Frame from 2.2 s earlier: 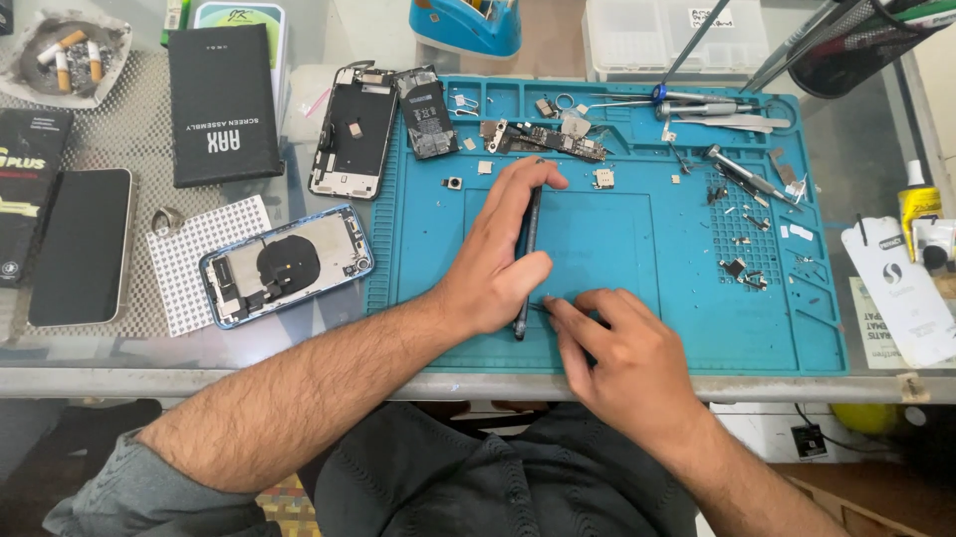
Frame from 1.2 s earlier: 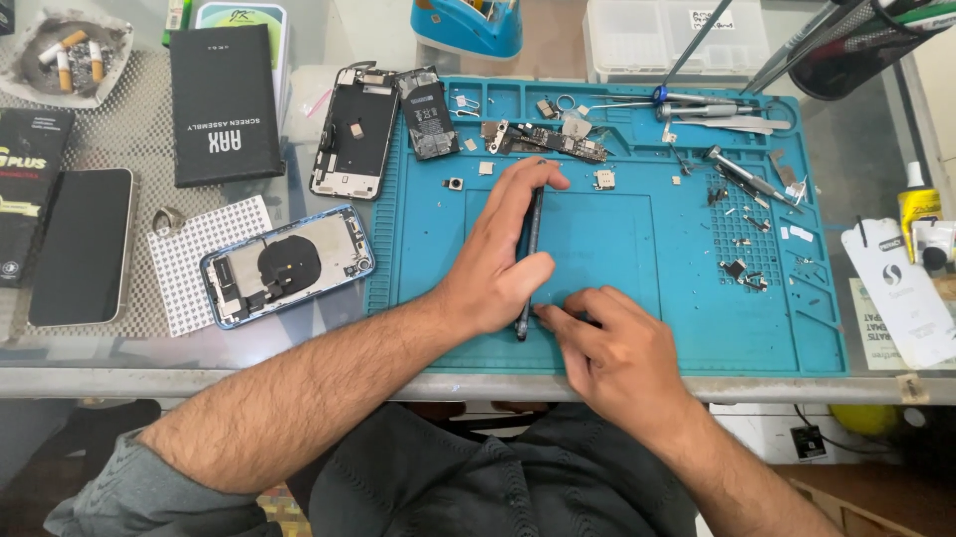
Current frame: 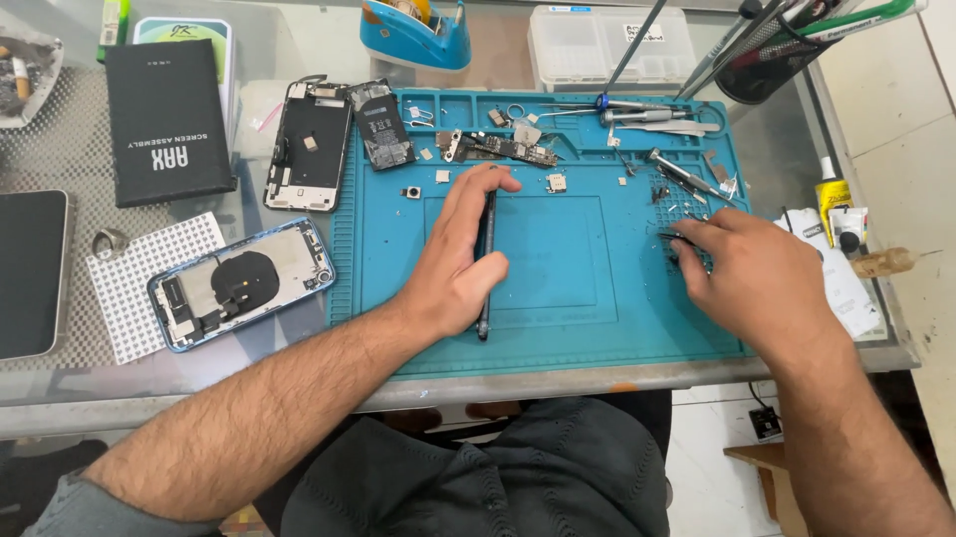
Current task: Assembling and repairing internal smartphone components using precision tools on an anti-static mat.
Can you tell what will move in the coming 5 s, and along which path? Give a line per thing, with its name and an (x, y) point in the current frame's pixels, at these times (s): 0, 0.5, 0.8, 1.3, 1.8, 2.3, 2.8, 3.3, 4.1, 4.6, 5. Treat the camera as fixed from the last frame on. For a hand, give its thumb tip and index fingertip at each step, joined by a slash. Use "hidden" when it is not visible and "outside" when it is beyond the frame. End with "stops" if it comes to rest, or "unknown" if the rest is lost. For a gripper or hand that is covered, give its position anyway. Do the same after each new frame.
black phone housing: (485, 254) (462, 246) (464, 246) (468, 234) (490, 236) (484, 233) (496, 236) (495, 238) (501, 242) (498, 242) (493, 239)
black tweezers: (690, 243) (629, 252) (555, 287) (550, 280) (587, 261) (565, 251) (712, 119) (681, 130) (670, 134) stops
left hand: (492, 267)/(520, 194) (449, 224)/(499, 158) (450, 229)/(497, 156) (467, 262)/(445, 117) (475, 185)/(536, 214) (448, 174)/(530, 208) (466, 175)/(532, 213) (475, 174)/(532, 222) (491, 184)/(532, 224) (491, 179)/(533, 229) (487, 173)/(528, 232)
right hand: (680, 248)/(677, 228) (573, 248)/(571, 230) (522, 275)/(523, 277) (503, 297)/(495, 268) (537, 267)/(530, 250) (553, 264)/(545, 242) (732, 138)/(714, 111) (689, 137)/(673, 124) (683, 123)/(682, 126) (678, 129)/(680, 128) (711, 126)/(705, 126)

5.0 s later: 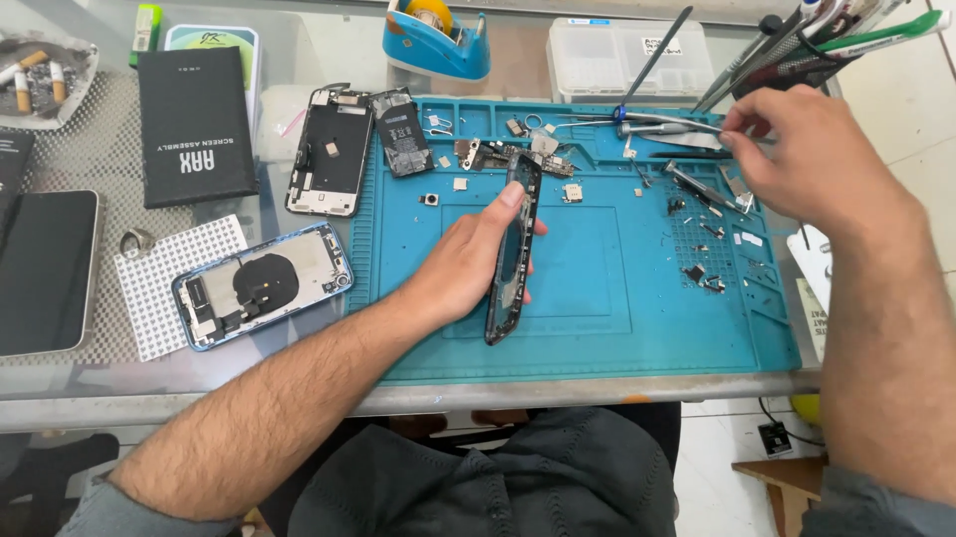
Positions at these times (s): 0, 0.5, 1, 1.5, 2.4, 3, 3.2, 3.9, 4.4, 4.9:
black phone housing: (514, 248) (518, 259) (525, 251) (555, 248) stops
thin flat metal pry tool: (690, 124) (594, 282) (581, 244) (597, 247) (544, 262) (538, 258) (526, 255) (524, 257) (521, 259) (516, 263)
left hand: (511, 183)/(548, 241) (541, 205)/(547, 260) (523, 264)/(535, 247) (502, 259)/(545, 239) (506, 269)/(548, 243) (507, 269)/(550, 247) (506, 268)/(547, 249) (507, 268)/(546, 254) (507, 268)/(544, 253) (507, 267)/(536, 266)
right hand: (731, 139)/(725, 139) (588, 312)/(569, 303) (624, 253)/(604, 254) (581, 265)/(570, 261) (552, 265)/(544, 263) (545, 267)/(536, 264) (535, 263)/(530, 260) (544, 263)/(538, 260) (538, 264)/(532, 262) (530, 267)/(523, 265)

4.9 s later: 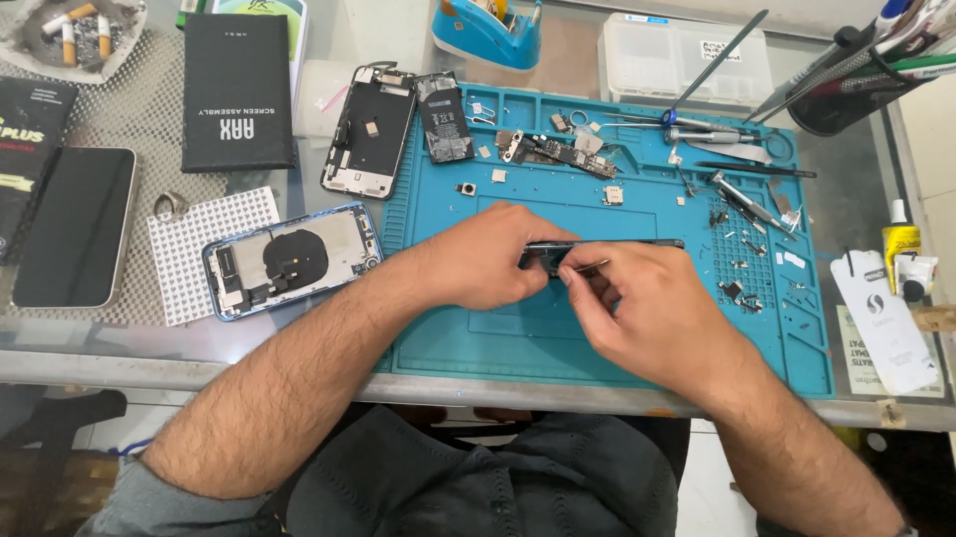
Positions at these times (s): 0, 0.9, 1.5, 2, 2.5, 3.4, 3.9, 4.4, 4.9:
left hand: (544, 266)/(573, 268) (543, 268)/(570, 272) (548, 267)/(570, 271) (546, 267)/(567, 276) (544, 266)/(558, 278) (545, 266)/(558, 282) stops

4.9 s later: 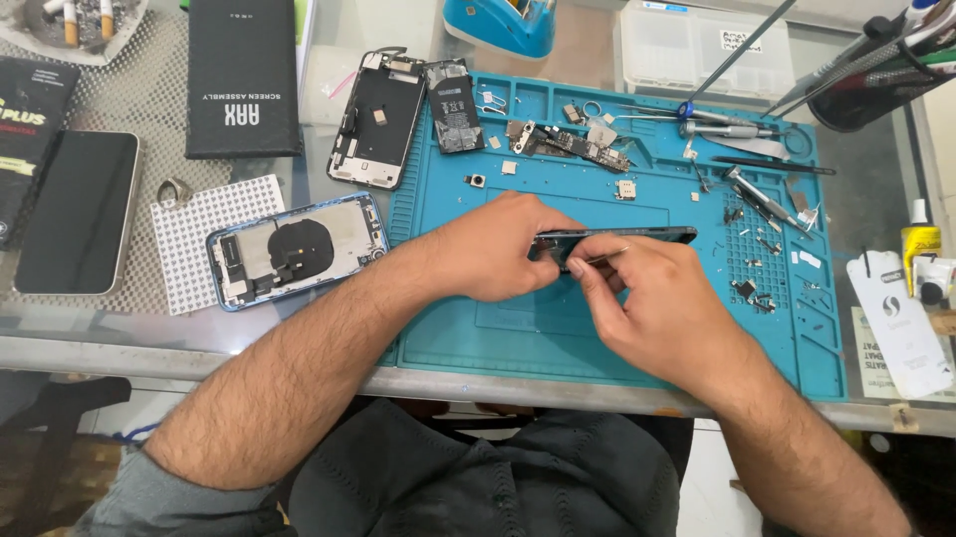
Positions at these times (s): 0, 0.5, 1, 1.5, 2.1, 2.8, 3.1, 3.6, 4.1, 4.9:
right hand: (579, 261)/(575, 261) (580, 261)/(576, 259) (577, 254)/(577, 255) (577, 248)/(576, 253) (580, 255)/(579, 260) (572, 265)/(567, 264) (568, 260)/(559, 263) (563, 256)/(557, 255) (570, 260)/(565, 259) (558, 259)/(557, 266)

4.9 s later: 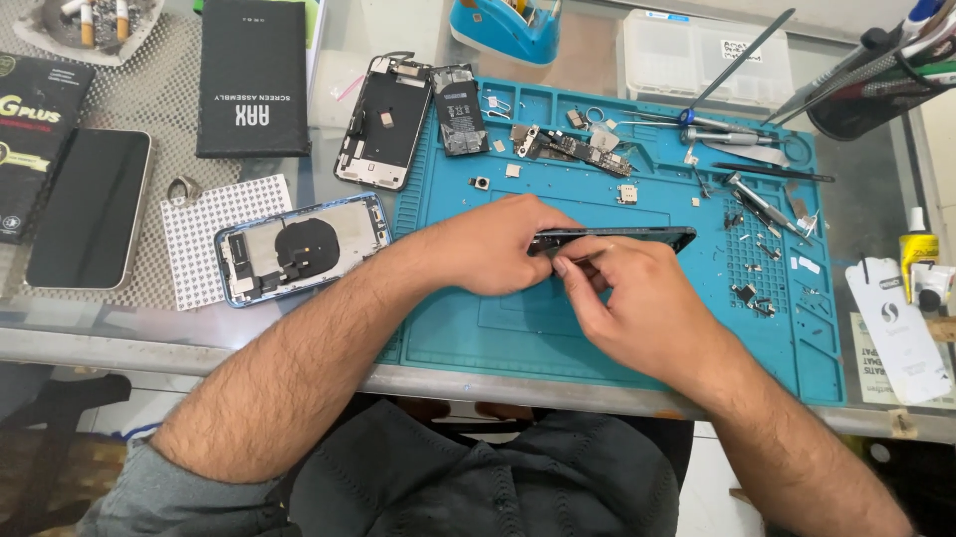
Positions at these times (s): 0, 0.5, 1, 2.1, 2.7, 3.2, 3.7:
black phone housing: (612, 237) (611, 238) (611, 237) (615, 220) (638, 201) (617, 221) (625, 236)
thin flat metal pry tool: (592, 257) (593, 245) (605, 251) (669, 268) (694, 276) (677, 281) (666, 282)
left hand: (551, 261)/(558, 276) (545, 263)/(561, 277) (547, 258)/(569, 272) (572, 237)/(594, 239) (593, 195)/(617, 191) (620, 281)/(614, 184) (623, 298)/(632, 184)
right hand: (561, 259)/(560, 266) (562, 253)/(560, 261) (577, 263)/(563, 266) (626, 273)/(629, 269) (626, 271)/(649, 255) (617, 279)/(625, 274) (617, 279)/(614, 278)

